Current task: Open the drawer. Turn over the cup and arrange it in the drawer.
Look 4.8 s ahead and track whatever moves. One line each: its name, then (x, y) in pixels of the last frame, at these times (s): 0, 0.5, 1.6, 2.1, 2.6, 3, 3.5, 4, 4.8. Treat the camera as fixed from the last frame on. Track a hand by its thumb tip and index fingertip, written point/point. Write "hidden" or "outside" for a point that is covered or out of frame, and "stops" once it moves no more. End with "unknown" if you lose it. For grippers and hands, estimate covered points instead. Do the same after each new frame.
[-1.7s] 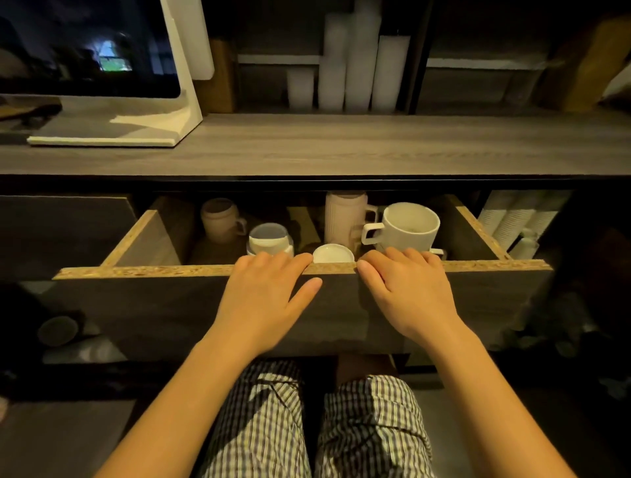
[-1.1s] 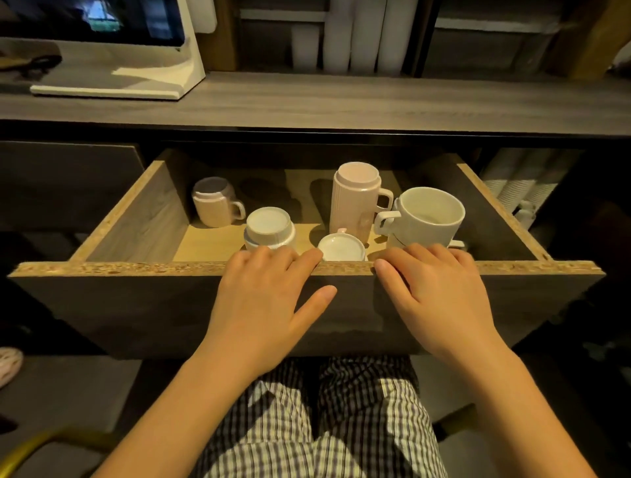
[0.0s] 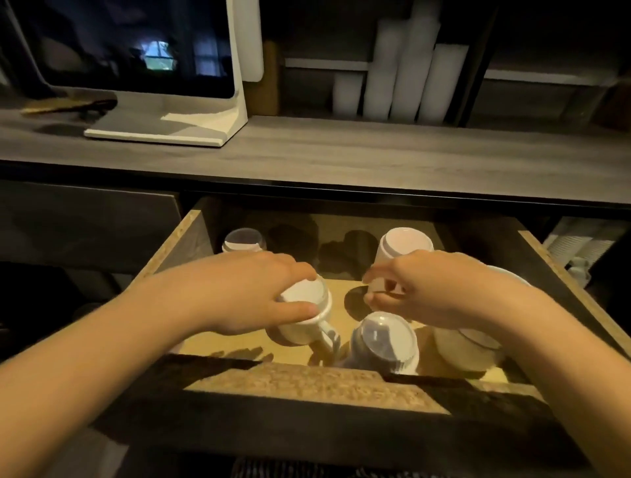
pink ribbed mug: (244, 243) (255, 257) (247, 277) (290, 229) (296, 227) (267, 229) (251, 266) stops
left hand: (325, 307)/(333, 271) (262, 278)/(282, 249) (249, 282)/(267, 241) (283, 252)/(301, 195) (283, 251)/(303, 191) (254, 253)/(271, 205) (227, 276)/(243, 236) (230, 278)/(240, 244) (254, 284)/(263, 239)
right hand: (354, 291)/(349, 273) (316, 267)/(317, 257) (310, 282)/(303, 260) (324, 214)/(312, 212) (309, 220)/(312, 205) (259, 223)/(277, 194) (230, 267)/(246, 242) (245, 264)/(249, 237) (281, 318)/(276, 268)

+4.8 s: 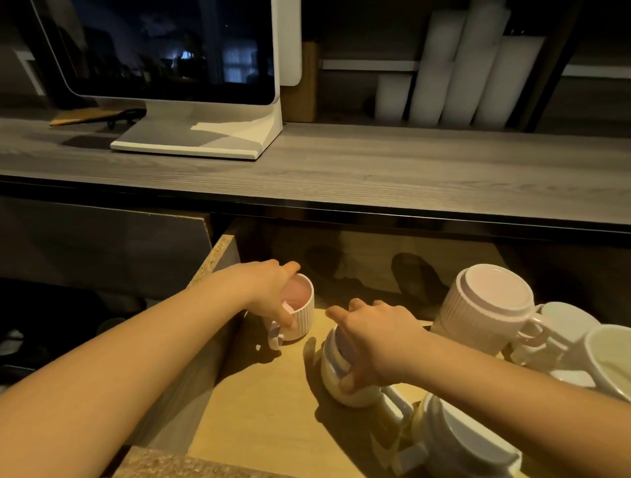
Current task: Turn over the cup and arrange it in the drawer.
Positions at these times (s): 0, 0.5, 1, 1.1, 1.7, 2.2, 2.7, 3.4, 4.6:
large white mug: (350, 367) (386, 281) (362, 292) (349, 301) (274, 366) (264, 382) (256, 383) (251, 393) (251, 393)
pink ribbed mug: (486, 304) (486, 304) (486, 304) (486, 304) (486, 304) (486, 304) (486, 304) (496, 298) (486, 264)
left hand: (294, 325)/(302, 268) (351, 328)/(369, 243) (378, 319)/(382, 238) (365, 338)/(365, 253) (296, 395)/(279, 319) (281, 416)/(268, 333) (301, 375)/(295, 317) (454, 310)/(452, 250) (483, 318)/(465, 219)
right hand: (331, 375)/(320, 307) (391, 301)/(382, 233) (386, 278)/(367, 247) (382, 268)/(351, 258) (294, 345)/(282, 324) (283, 365)/(276, 348) (319, 327)/(309, 309) (475, 315)/(455, 260) (505, 245)/(462, 248)

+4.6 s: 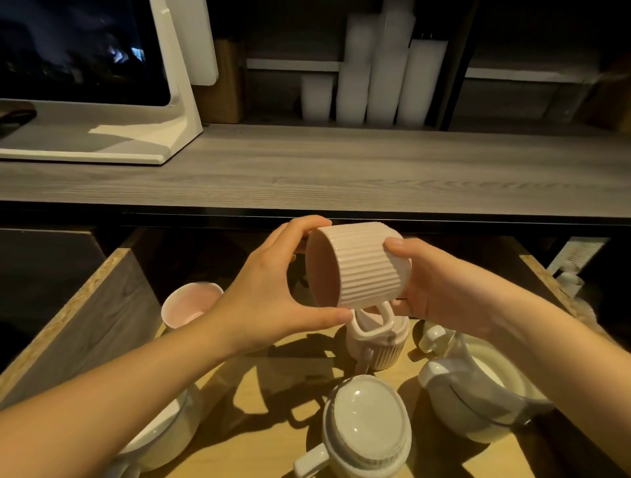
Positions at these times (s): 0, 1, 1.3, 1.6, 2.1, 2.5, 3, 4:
pink ribbed mug: (193, 307) (193, 307) (193, 307) (188, 344) (196, 323) (194, 324) (185, 306) (185, 306)
pink ribbed mug: (358, 265) (285, 318) (276, 326) (276, 328) (266, 328) (265, 325) (274, 329) (274, 329)
pink ribbed mug: (378, 338) (378, 338) (378, 338) (378, 338) (378, 338) (378, 338) (378, 338) (325, 294)
left hand: (359, 318)/(340, 221) (304, 339)/(305, 270) (294, 344)/(289, 284) (245, 334)/(251, 269) (209, 328)/(226, 274) (204, 329)/(221, 275) (278, 312)/(286, 277) (310, 326)/(301, 250)
right hand: (376, 245)/(349, 248) (300, 288)/(287, 279) (288, 293)/(280, 285) (288, 296)/(281, 285) (251, 336)/(255, 286) (249, 331)/(253, 283) (326, 299)/(322, 268) (333, 312)/(321, 250)

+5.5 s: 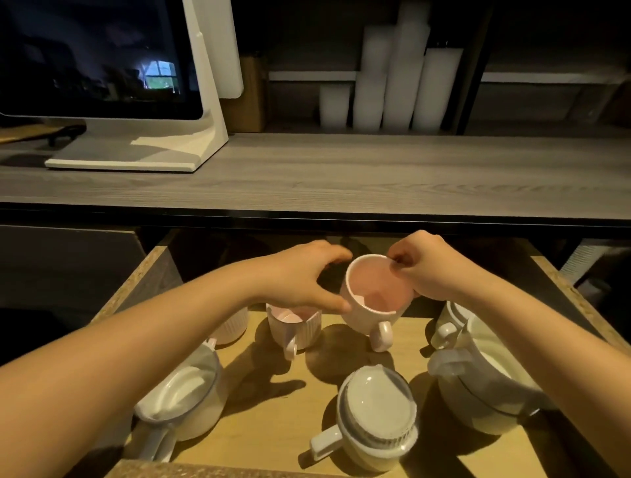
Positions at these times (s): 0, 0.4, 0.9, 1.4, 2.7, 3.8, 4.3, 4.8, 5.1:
pink ribbed mug: (294, 323) (298, 317) (297, 316) (299, 311) stops
pink ribbed mug: (377, 294) (384, 317) (380, 325) (369, 314) (378, 309) stops
large white mug: (377, 417) (377, 417) (377, 417) (377, 417) (377, 421) (364, 286) (351, 291) (305, 331) (291, 373)
left hand: (348, 307)/(351, 251) (301, 340)/(317, 276) (309, 323)/(317, 273) (312, 316)/(315, 267) (307, 341)/(320, 300) (355, 302)/(353, 263) (354, 292)/(350, 236) (334, 357)/(330, 272) (318, 400)/(315, 307)
right hand: (387, 265)/(381, 267) (390, 291)/(382, 286) (366, 311)/(369, 286) (356, 319)/(360, 283) (348, 418)/(356, 388) (370, 312)/(340, 238) (363, 279)/(339, 237) (323, 301)/(317, 292) (304, 338)/(301, 328)

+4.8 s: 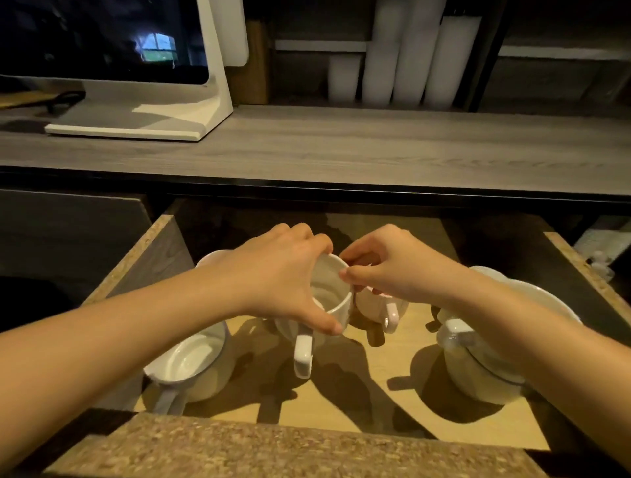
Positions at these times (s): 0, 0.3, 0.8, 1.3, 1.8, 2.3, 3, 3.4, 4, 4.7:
large white mug: (192, 363) (192, 363) (192, 363) (186, 364) (185, 363) (210, 359) stops
large white mug: (315, 299) (301, 340) (291, 352) (289, 362) (290, 360) (289, 369) stops
large white mug: (523, 320) (523, 320) (523, 320) (523, 320) (523, 320) (523, 320) (528, 330) (517, 334) (521, 333) (450, 321)
left hand: (344, 325)/(340, 243) (327, 366)/(325, 278) (283, 363)/(299, 296) (206, 385)/(227, 320) (213, 378)/(232, 318) (385, 320)/(394, 284) (478, 348)/(491, 296) (478, 370)/(491, 294) (475, 368)/(488, 294) (366, 310)/(380, 262)
right hand: (333, 270)/(327, 262) (312, 307)/(309, 299) (306, 315)/(308, 321) (299, 323)/(301, 321) (302, 330)/(300, 323) (401, 278)/(387, 262) (483, 340)/(488, 272) (494, 358)/(469, 270) (473, 330)/(485, 274) (422, 339)/(412, 257)

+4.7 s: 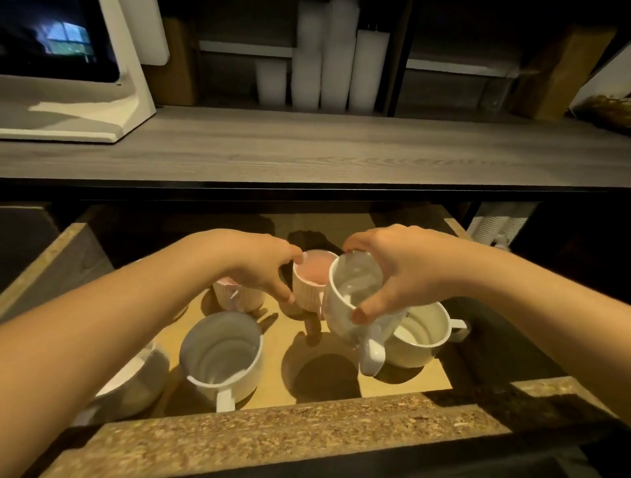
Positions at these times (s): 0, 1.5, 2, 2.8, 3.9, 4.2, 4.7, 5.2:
pink ribbed mug: (239, 293) (241, 282) (243, 281) (237, 273) stops
pink ribbed mug: (315, 279) (308, 279) (303, 274) (322, 258) (322, 258) (322, 258) (324, 266) (322, 265)
large white mug: (363, 299) (325, 354) stops
large white mug: (418, 333) (418, 333) (418, 333) (406, 330) (423, 348) stops
small white cup: (391, 273) (391, 273) (391, 273) (391, 273) (391, 273) (397, 278) (397, 285) (390, 274)
left hand: (296, 299)/(309, 255) (261, 289)/(260, 238) (256, 280)/(260, 240) (372, 305)/(378, 261) (378, 352)/(378, 308) (379, 323)/(378, 292) (349, 276)/(350, 247) (340, 272)/(339, 231)
right hand: (340, 317)/(333, 246) (298, 287)/(301, 240) (294, 282)/(297, 251) (424, 353)/(368, 291) (396, 358)/(396, 311) (385, 303)/(393, 269) (370, 265)/(394, 259) (366, 272)/(372, 236)

